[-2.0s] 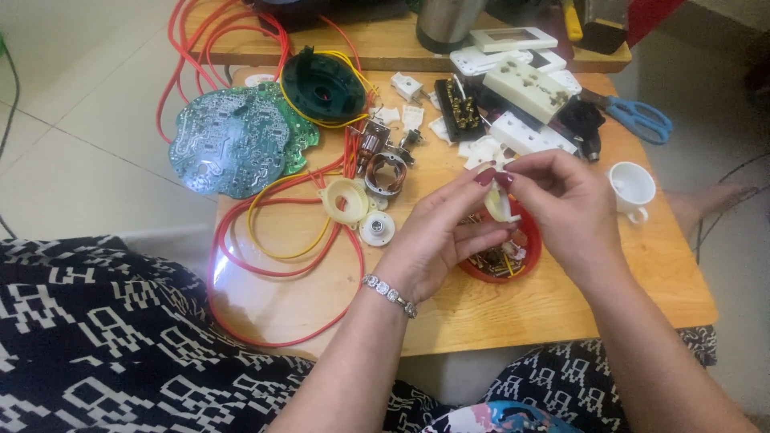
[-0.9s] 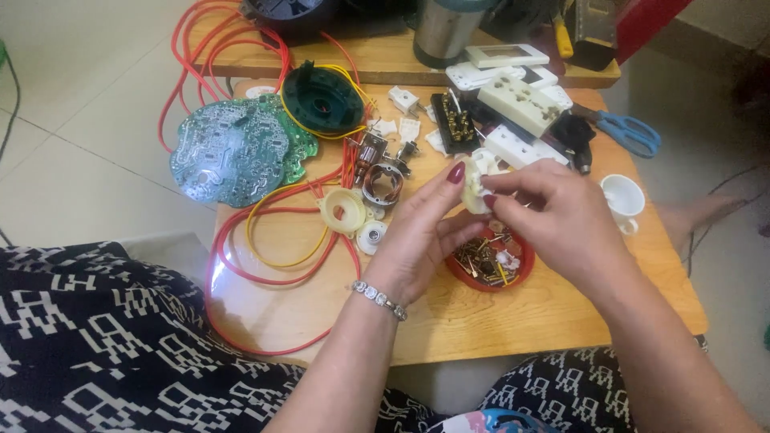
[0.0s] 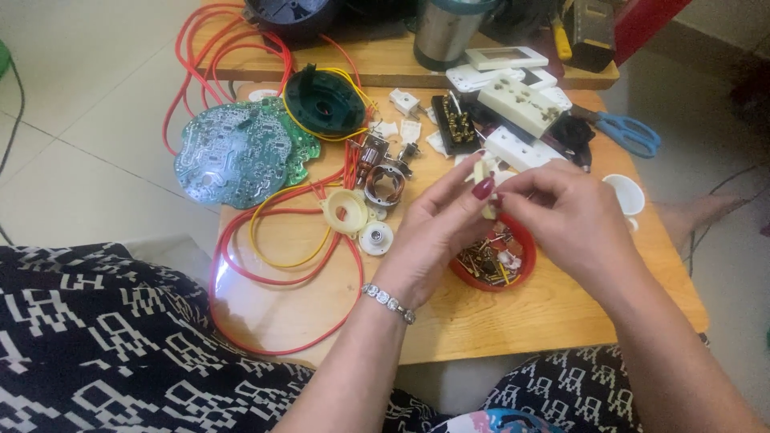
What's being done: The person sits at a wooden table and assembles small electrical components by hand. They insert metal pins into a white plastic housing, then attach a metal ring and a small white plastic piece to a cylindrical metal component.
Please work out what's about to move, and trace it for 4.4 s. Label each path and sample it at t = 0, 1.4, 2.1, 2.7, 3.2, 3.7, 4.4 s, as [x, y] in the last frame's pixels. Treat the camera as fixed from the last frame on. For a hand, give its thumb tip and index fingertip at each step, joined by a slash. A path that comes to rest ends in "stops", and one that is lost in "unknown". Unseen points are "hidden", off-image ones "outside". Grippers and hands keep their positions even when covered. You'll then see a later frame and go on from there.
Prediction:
cream plastic disc housing: [484, 186] [490, 185] [485, 180] [483, 183] [462, 180] [464, 195] [469, 193]
small white wad: [494, 197] hidden hidden hidden [516, 168] [500, 170] [499, 167]
left hand: [485, 190]/[485, 156] [496, 198]/[488, 156] [490, 191]/[484, 159] [490, 198]/[479, 156] [439, 188]/[447, 167] [469, 214]/[457, 172] [461, 185]/[472, 188]
right hand: [505, 201]/[505, 200] [509, 205]/[505, 203] [511, 211]/[502, 211] [506, 213]/[501, 211] [525, 183]/[522, 175] [505, 186]/[498, 176] [504, 174]/[498, 171]

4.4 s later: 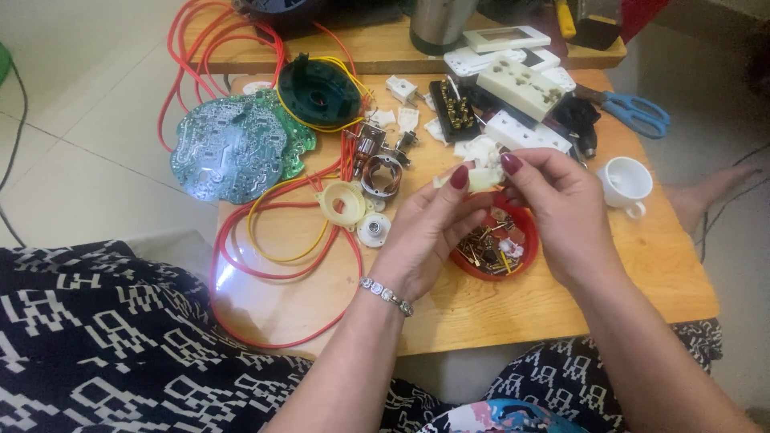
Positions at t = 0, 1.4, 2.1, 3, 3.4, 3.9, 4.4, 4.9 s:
cream plastic disc housing: [472, 182] [496, 174] [487, 162] [481, 163] [488, 165] [480, 154] [493, 145] [493, 154]
small white wad: [503, 154] [492, 167] hidden hidden hidden hidden hidden [495, 151]
left hand: [463, 173]/[476, 176] [498, 152]/[484, 137] [509, 170]/[479, 140] [497, 166]/[472, 150] [503, 182]/[478, 143] [494, 156]/[470, 130] [502, 145]/[475, 115] [499, 154]/[484, 123]
right hand: [508, 160]/[502, 158] [506, 178]/[498, 161] [500, 168]/[497, 163] [493, 172]/[486, 160] [488, 181]/[485, 167] [490, 171]/[481, 165] [492, 176]/[481, 174] [510, 157]/[505, 152]

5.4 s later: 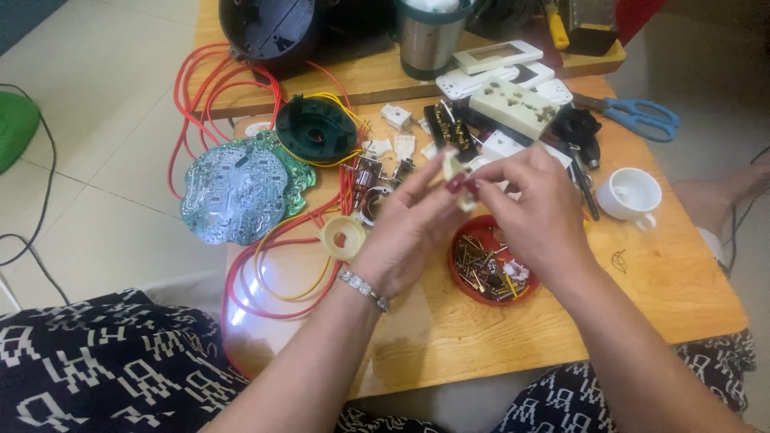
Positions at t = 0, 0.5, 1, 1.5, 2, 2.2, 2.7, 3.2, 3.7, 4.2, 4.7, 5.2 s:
cream plastic disc housing: [458, 182] [445, 175] [456, 182] [464, 182] [424, 163] [417, 194] [403, 254] [400, 280] stops
small white wad: [463, 177] [457, 180] [461, 172] [465, 166] [446, 184] [461, 182] [442, 198] [429, 231] [418, 229] [444, 212] [463, 202] [474, 165]
metal motor bracket: [404, 170] [404, 170] [404, 170] [404, 170] [404, 170] [404, 170] [404, 170] [404, 170] [404, 170] [426, 183] [427, 197] [450, 176]
left hand: [465, 178]/[452, 148] [449, 170]/[440, 146] [436, 162]/[463, 174] [450, 161]/[470, 166] [424, 172]/[420, 154] [371, 174]/[364, 169] [349, 219]/[351, 212] [378, 218]/[362, 200] [393, 176]/[379, 176] [408, 200]/[412, 173] [415, 200]/[415, 193] [458, 195]/[440, 161]
right hand: [486, 184]/[479, 184] [475, 189]/[469, 182] [479, 174]/[472, 164] [478, 177]/[477, 169] [459, 186]/[455, 183] [474, 185]/[468, 180] [453, 204]/[450, 201] [438, 238]/[436, 236] [433, 237]/[431, 232] [454, 220]/[452, 221] [473, 209]/[473, 204] [490, 166]/[486, 152]

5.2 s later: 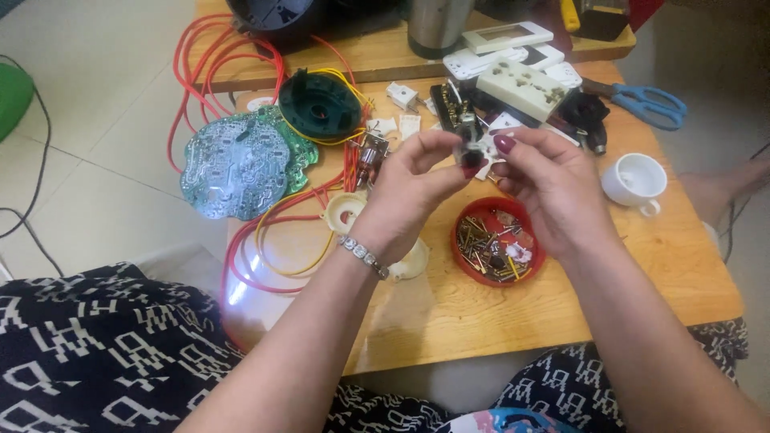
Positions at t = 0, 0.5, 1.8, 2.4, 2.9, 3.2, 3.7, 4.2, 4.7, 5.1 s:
small white wad: [487, 146] [470, 155] [472, 165] [469, 171] [470, 164] [471, 161] [470, 157] [469, 148] [473, 152] [472, 168]
metal motor bracket: [470, 147] [462, 155] [464, 164] [460, 169] [464, 167] [461, 160] [464, 168] [453, 153] [461, 167] [459, 159]
left hand: [473, 173]/[454, 139] [478, 187]/[459, 123] [473, 191]/[458, 138] [469, 200]/[462, 133] [464, 183]/[458, 132] [449, 167]/[453, 142] [452, 177]/[451, 162] [442, 165]/[442, 139] [446, 176]/[448, 150] [445, 172]/[448, 144]
right hand: [504, 147]/[500, 133] [486, 167]/[477, 148] [488, 171]/[479, 162] [484, 176]/[475, 164] [479, 172]/[478, 157] [482, 161]/[480, 148] [487, 167]/[478, 149] [479, 157]/[472, 147] [479, 164]/[476, 152] [483, 158]/[475, 147]

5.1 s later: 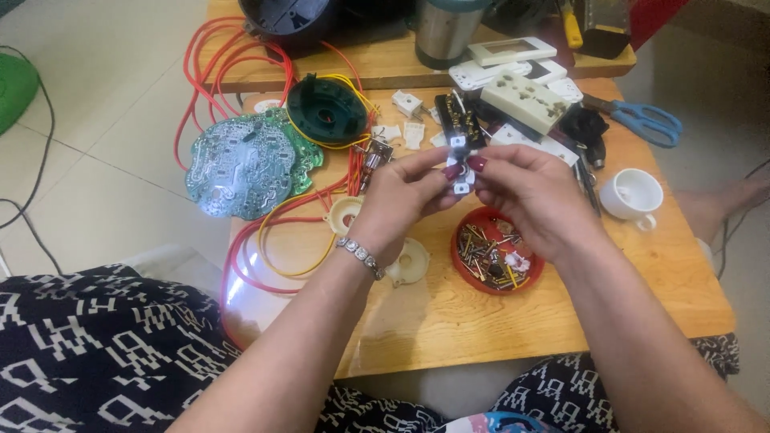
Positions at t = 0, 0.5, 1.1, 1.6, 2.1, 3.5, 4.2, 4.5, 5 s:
left hand: [444, 177]/[447, 150] [446, 178]/[453, 150] [448, 184]/[454, 154] [446, 179]/[450, 154] [449, 180]/[449, 157] [442, 173]/[441, 152] [451, 180]/[445, 170] stops
right hand: [481, 165]/[473, 154] [479, 166]/[472, 158] [481, 175]/[474, 167] [482, 169]/[470, 164] [483, 174]/[476, 162] [475, 187]/[461, 182] [477, 179]/[476, 161] [471, 180]/[470, 163] [475, 174]/[470, 166]

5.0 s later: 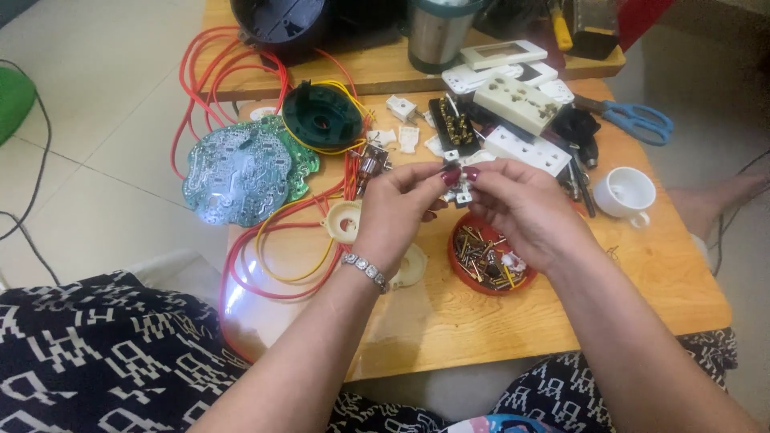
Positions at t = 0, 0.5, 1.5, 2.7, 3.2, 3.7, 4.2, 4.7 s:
small white wad: hidden [457, 171] [476, 148] [470, 161] [482, 143] [482, 147] [478, 144] [465, 152]
metal motor bracket: [456, 177] [449, 176] [464, 165] [456, 158] [463, 158] [460, 158] [462, 161] [450, 157]
left hand: [450, 179]/[442, 169] [444, 171]/[434, 167] [453, 172]/[460, 169] [442, 162]/[458, 161] [448, 162]/[465, 164] [444, 160]/[460, 163] [447, 162]/[465, 165] [439, 161]/[453, 158]
right hand: [472, 176]/[467, 168] [470, 181]/[460, 174] [493, 154]/[489, 136] [482, 165]/[476, 162] [490, 153]/[487, 136] [491, 157]/[490, 136] [486, 152]/[486, 138] [471, 162]/[467, 154]

